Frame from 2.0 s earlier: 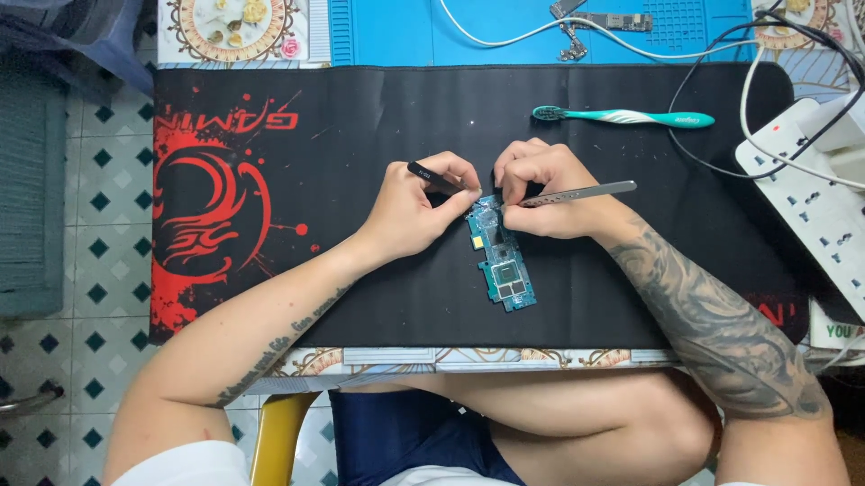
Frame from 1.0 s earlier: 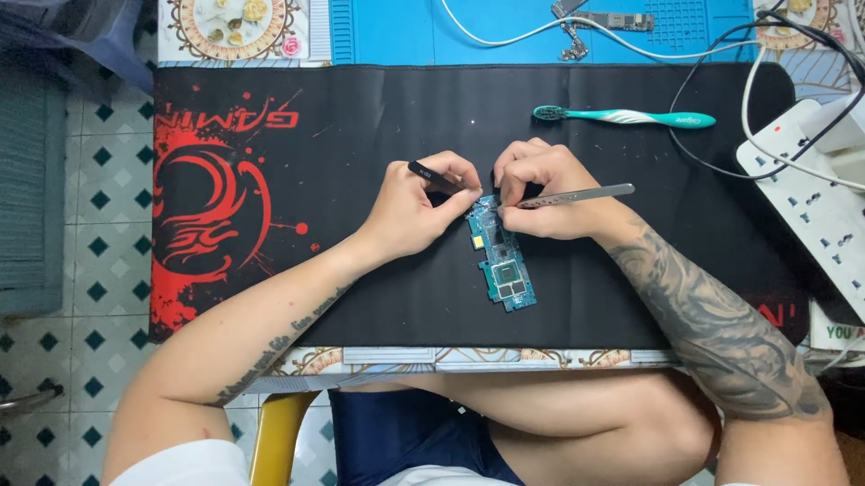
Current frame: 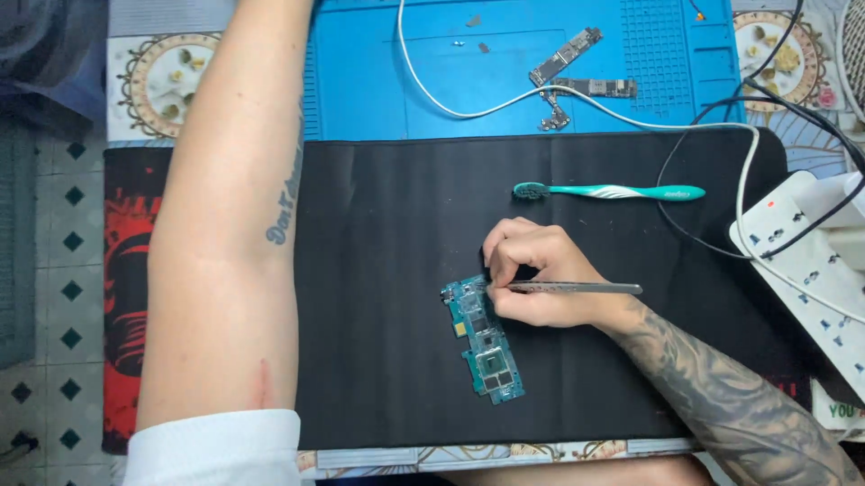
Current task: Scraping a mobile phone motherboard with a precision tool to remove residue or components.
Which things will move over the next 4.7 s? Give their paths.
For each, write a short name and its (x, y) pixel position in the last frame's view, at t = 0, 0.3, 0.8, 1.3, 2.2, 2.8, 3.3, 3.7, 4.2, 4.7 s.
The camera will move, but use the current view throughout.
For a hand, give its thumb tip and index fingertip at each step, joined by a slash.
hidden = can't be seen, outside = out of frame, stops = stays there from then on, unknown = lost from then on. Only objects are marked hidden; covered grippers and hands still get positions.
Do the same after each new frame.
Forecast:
silver metal scalpel: (568, 288) (567, 290) (567, 290) (561, 293) (567, 323) (556, 330) stops
right hand: (493, 286)/(501, 293) (492, 287)/(502, 294) (489, 289)/(500, 295) (482, 293)/(493, 296) (482, 328)/(498, 334) (476, 335)/(490, 343) stops

